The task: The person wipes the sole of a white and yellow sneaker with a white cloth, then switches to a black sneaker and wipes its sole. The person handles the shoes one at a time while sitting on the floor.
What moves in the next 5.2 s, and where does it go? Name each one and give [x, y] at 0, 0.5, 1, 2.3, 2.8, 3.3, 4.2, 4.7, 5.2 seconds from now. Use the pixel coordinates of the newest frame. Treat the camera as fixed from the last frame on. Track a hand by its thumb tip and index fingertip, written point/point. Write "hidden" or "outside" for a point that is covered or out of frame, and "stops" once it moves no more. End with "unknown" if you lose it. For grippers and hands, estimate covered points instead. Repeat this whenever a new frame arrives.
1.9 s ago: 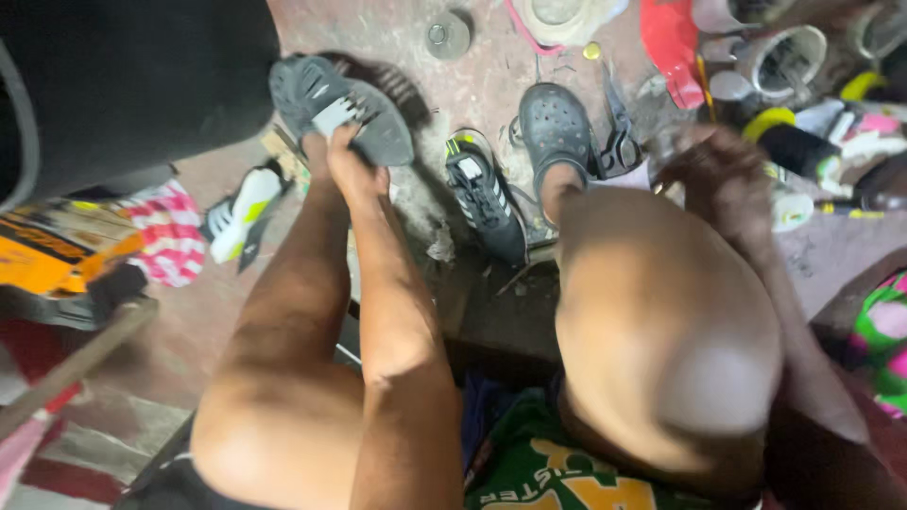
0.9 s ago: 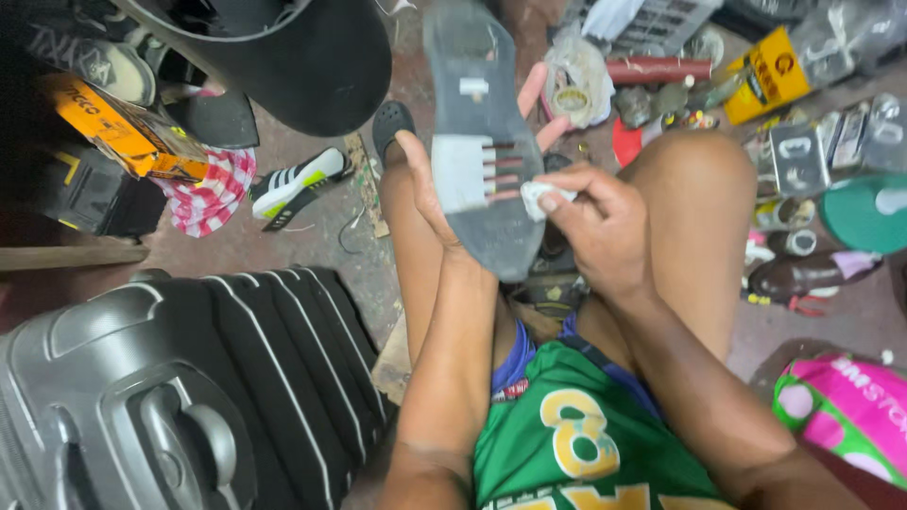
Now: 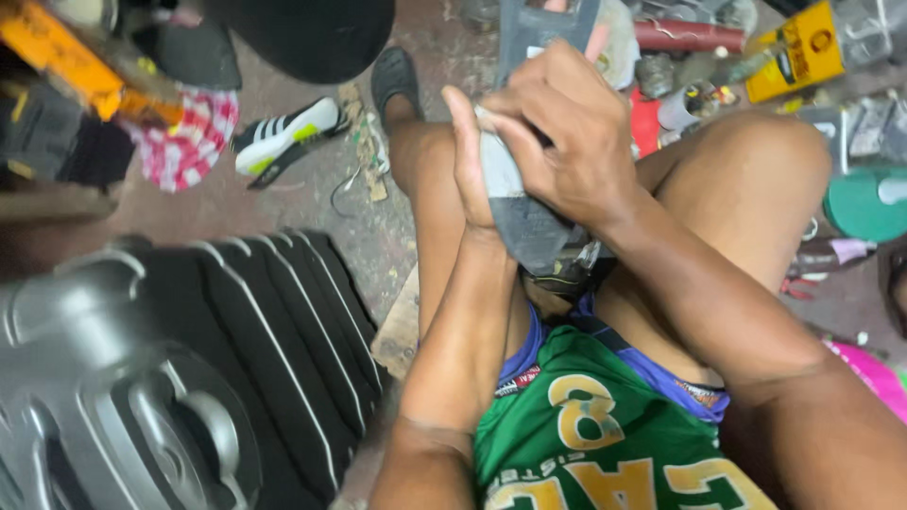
gray slotted shoe sole: [531, 92] [514, 111] [504, 118] [515, 103] [520, 70] [523, 78] [547, 89] [498, 68] [501, 69]
small white cloth: [483, 115] [480, 209] [513, 166] [524, 58] [484, 130] [470, 178] [488, 120] [462, 177] [468, 203]
left hand: [435, 96]/[544, 39] [400, 107]/[509, 24] [402, 131]/[499, 48] [452, 131]/[506, 93] [437, 109]/[493, 54] [444, 112]/[483, 47] [459, 130]/[505, 91] [409, 101]/[477, 57] [423, 111]/[485, 92]
right hand: [492, 143]/[496, 133] [490, 205]/[493, 190] [521, 183]/[523, 151] [524, 100]/[530, 78] [493, 143]/[497, 121] [476, 173]/[487, 155] [505, 113]/[515, 83] [477, 204]/[489, 189] [487, 200]/[486, 184]

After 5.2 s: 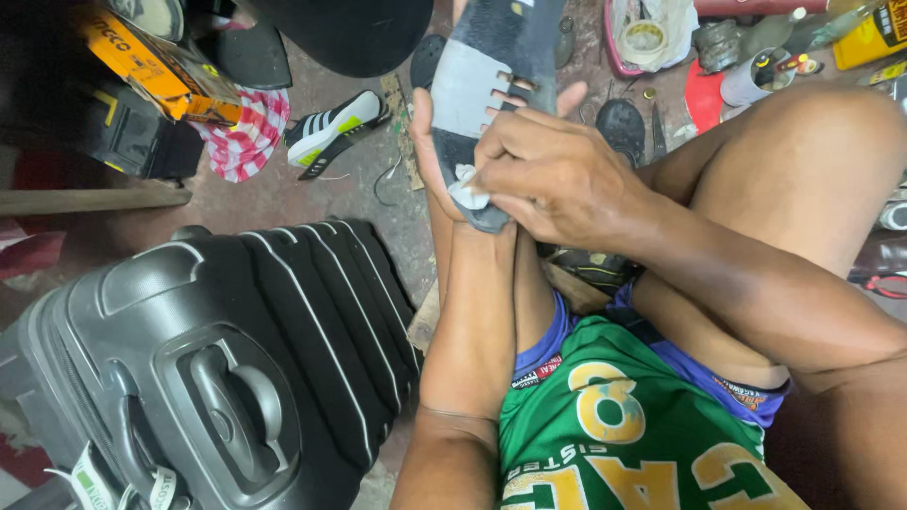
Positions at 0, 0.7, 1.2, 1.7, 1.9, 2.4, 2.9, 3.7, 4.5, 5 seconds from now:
gray slotted shoe sole: [499, 51] [463, 57] [467, 68] [448, 61] [458, 63] [445, 74] [435, 72] [475, 81] [520, 97] [515, 76]
small white cloth: [468, 188] [471, 216] [498, 139] [472, 212] [473, 172] [456, 231] [483, 211] [500, 99] [529, 60] [492, 193]
left hand: [425, 100]/[484, 76] [379, 99]/[455, 30] [396, 140]/[471, 72] [378, 124]/[470, 48] [384, 118]/[469, 33] [377, 121]/[421, 62] [367, 126]/[444, 49] [407, 136]/[481, 95] [451, 144]/[509, 97] [447, 119]/[499, 37]
right hand: [487, 184]/[483, 168] [490, 212]/[485, 197] [511, 148]/[515, 127] [492, 206]/[488, 188] [486, 194]/[480, 177] [485, 236]/[467, 226] [505, 222]/[489, 207] [522, 116]/[527, 104] [537, 72]/[547, 54] [513, 208]/[507, 189]

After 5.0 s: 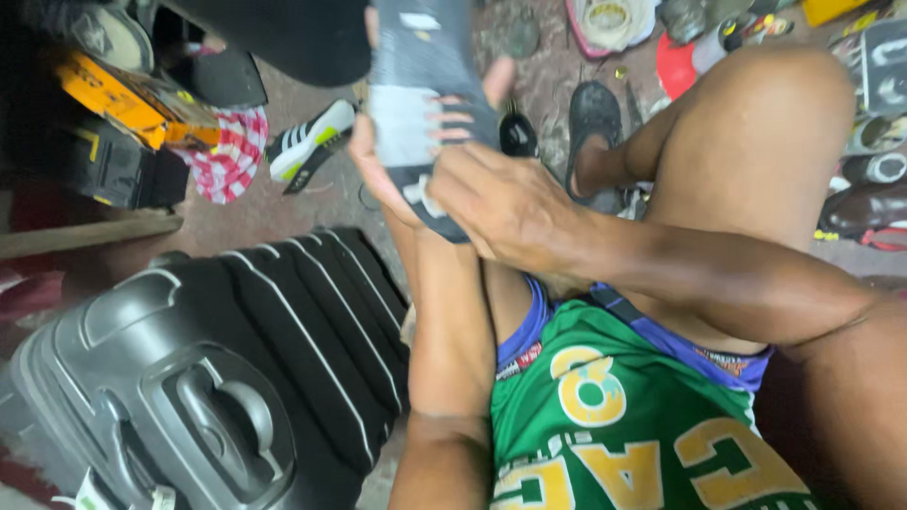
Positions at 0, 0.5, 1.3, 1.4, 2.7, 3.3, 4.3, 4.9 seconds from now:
gray slotted shoe sole: [425, 74] [371, 59] [476, 10] [483, 11] [609, 78] [542, 64] [566, 86] [568, 92]
dark metal scissors: [632, 116] [632, 116] [596, 107] [598, 116] [642, 135] [581, 133] [839, 77] [641, 123]
left hand: [362, 128]/[405, 35] [318, 100]/[337, 3] [458, 31]/[459, 2] [469, 21]/[442, 3] [619, 120]/[609, 92] [533, 87]/[537, 82] [577, 103]/[573, 68] [580, 97]/[575, 60]
right hand: [447, 205]/[436, 188] [744, 75]/[756, 60] [600, 113]/[614, 105] [592, 115]/[616, 100] [651, 143]/[671, 153] [738, 176]/[603, 120] [894, 30]/[866, 40] [645, 130]/[671, 121]

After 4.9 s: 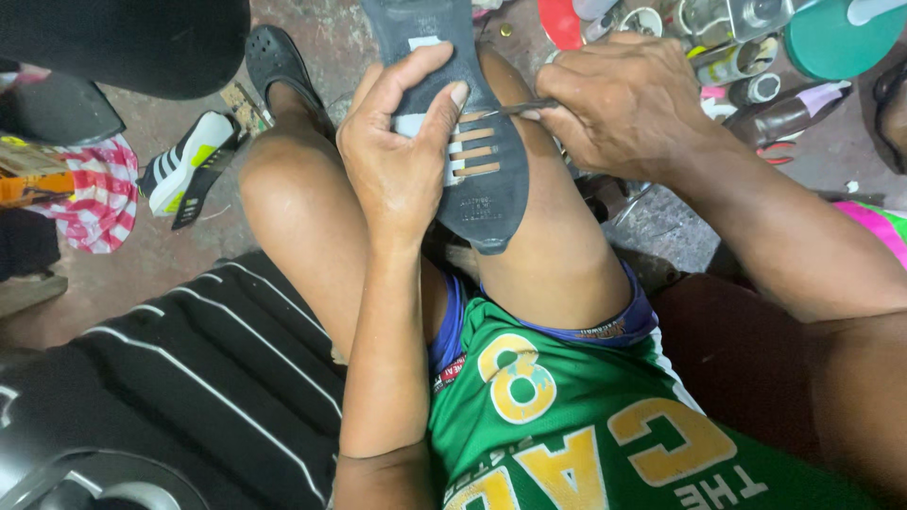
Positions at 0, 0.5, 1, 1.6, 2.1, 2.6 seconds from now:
gray slotted shoe sole: [445, 88] [436, 81] [438, 56] [469, 57] [490, 67] [512, 76]
dark metal scissors: [546, 105] [542, 146] [539, 104] [545, 113] [549, 135] [559, 135]
left hand: [460, 93]/[442, 50] [449, 78]/[433, 38] [446, 55]/[407, 26] [451, 41]/[415, 25] unknown
right hand: [547, 116]/[574, 103] [544, 147]/[561, 130] [535, 120]/[569, 112] [548, 133]/[578, 121] [546, 149]/[567, 131] [558, 153]/[584, 134]

